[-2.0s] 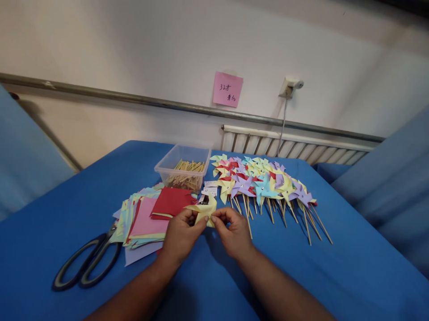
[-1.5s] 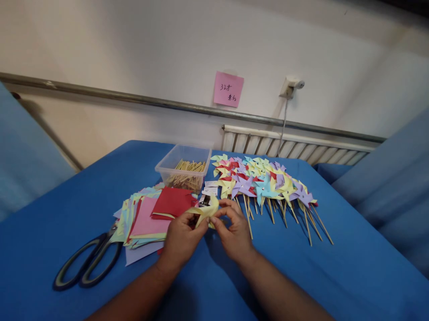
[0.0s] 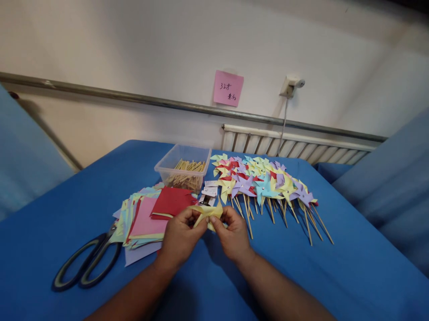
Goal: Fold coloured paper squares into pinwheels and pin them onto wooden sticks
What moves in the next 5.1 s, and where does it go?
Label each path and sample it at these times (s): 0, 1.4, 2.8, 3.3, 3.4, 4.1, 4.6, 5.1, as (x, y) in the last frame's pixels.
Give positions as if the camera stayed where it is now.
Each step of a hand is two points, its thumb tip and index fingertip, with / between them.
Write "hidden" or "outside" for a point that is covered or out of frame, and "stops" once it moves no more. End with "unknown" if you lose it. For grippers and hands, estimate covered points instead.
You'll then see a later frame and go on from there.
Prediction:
yellow paper pinwheel: (210, 214) (211, 214) (212, 215) (212, 214) (212, 214) (209, 211) (207, 207) (207, 205)
left hand: (211, 218)/(207, 219) (210, 217)/(205, 218) (211, 218)/(208, 216) (213, 217)/(209, 213) (214, 217)/(209, 213) (210, 215)/(204, 214) (204, 210)/(200, 208) (204, 209)/(198, 207)
right hand: (211, 218)/(212, 218) (211, 218)/(213, 217) (213, 216)/(213, 211) (215, 214)/(213, 213) (214, 215)/(213, 212) (216, 211)/(214, 216) (224, 207)/(222, 220) (186, 276)/(182, 274)

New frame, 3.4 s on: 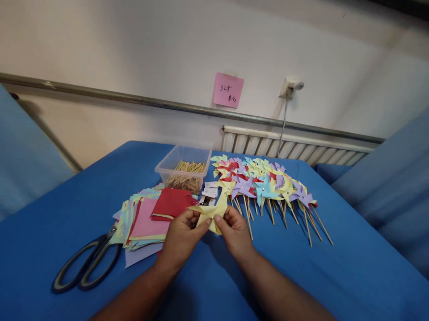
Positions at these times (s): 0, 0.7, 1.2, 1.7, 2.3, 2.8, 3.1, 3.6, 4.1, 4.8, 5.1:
yellow paper pinwheel: (212, 215) (210, 212) (207, 208) (207, 206) (210, 211) (213, 217) (215, 219) (217, 221) stops
left hand: (215, 218)/(209, 214) (211, 216)/(205, 215) (205, 211)/(200, 209) (205, 210)/(198, 208) (211, 214)/(205, 213) (214, 219)/(208, 217) (216, 221)/(210, 220) (218, 223)/(212, 220) (219, 224)/(212, 223) (222, 225)/(215, 225) (221, 224)/(216, 224)
right hand: (215, 216)/(214, 213) (216, 212)/(214, 217) (224, 208)/(223, 221) (186, 277)/(183, 275) (222, 223)/(220, 221) (224, 224)/(219, 214) (226, 220)/(223, 219) (223, 220)/(224, 222) (218, 224)/(222, 224) (219, 224)/(221, 224) (218, 224)/(222, 215)

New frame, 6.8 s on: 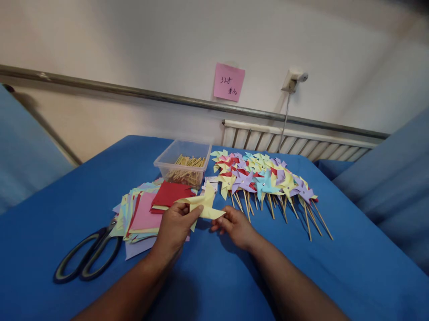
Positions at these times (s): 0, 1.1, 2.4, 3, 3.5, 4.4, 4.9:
yellow paper pinwheel: (205, 204) (208, 210) (209, 212) (212, 211) stops
left hand: (205, 205)/(201, 200) (209, 209)/(205, 205) (215, 213)/(212, 212) (214, 214)/(212, 210) (214, 215)/(212, 213) stops
right hand: (215, 219)/(217, 223) (223, 210)/(227, 209) (218, 216)/(217, 220) (221, 217)/(216, 217) (221, 216)/(217, 220) stops

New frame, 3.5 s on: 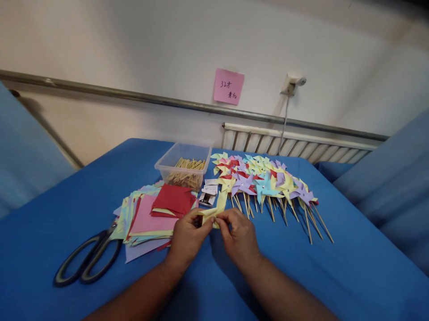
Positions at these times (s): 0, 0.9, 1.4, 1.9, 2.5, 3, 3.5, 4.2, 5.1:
right hand: (221, 219)/(217, 222) (221, 220)/(218, 223) (221, 220)/(218, 224) (220, 220)/(218, 224) (219, 220)/(217, 223) (215, 220)/(217, 213) (215, 222)/(216, 217) (215, 223)/(215, 219) (217, 217)/(215, 213)

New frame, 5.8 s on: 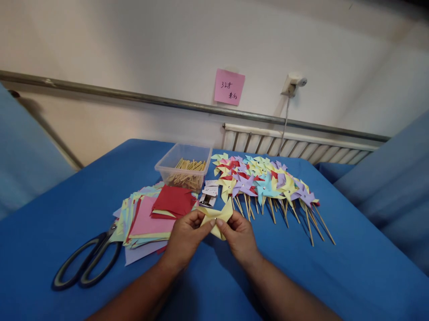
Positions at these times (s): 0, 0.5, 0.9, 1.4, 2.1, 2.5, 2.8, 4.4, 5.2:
yellow paper pinwheel: (217, 218) (217, 218) (213, 211) (214, 216) (204, 217) (204, 219) (215, 229) (220, 233) (215, 217)
wooden stick: hidden hidden hidden hidden hidden hidden hidden (181, 143) (230, 250)
left hand: (218, 221)/(213, 221) (219, 220)/(213, 214) (216, 219)/(210, 212) (209, 216)/(215, 220) (207, 213)/(205, 223) (210, 216)/(210, 213) (219, 226)/(216, 223) (222, 231)/(216, 232) (218, 216)/(214, 215)
right hand: (217, 220)/(216, 214) (218, 220)/(216, 215) (227, 221)/(220, 217) (226, 221)/(219, 217) (215, 228)/(206, 219) (219, 234)/(208, 231) (234, 225)/(225, 230) (188, 141)/(187, 146) (224, 220)/(220, 229)

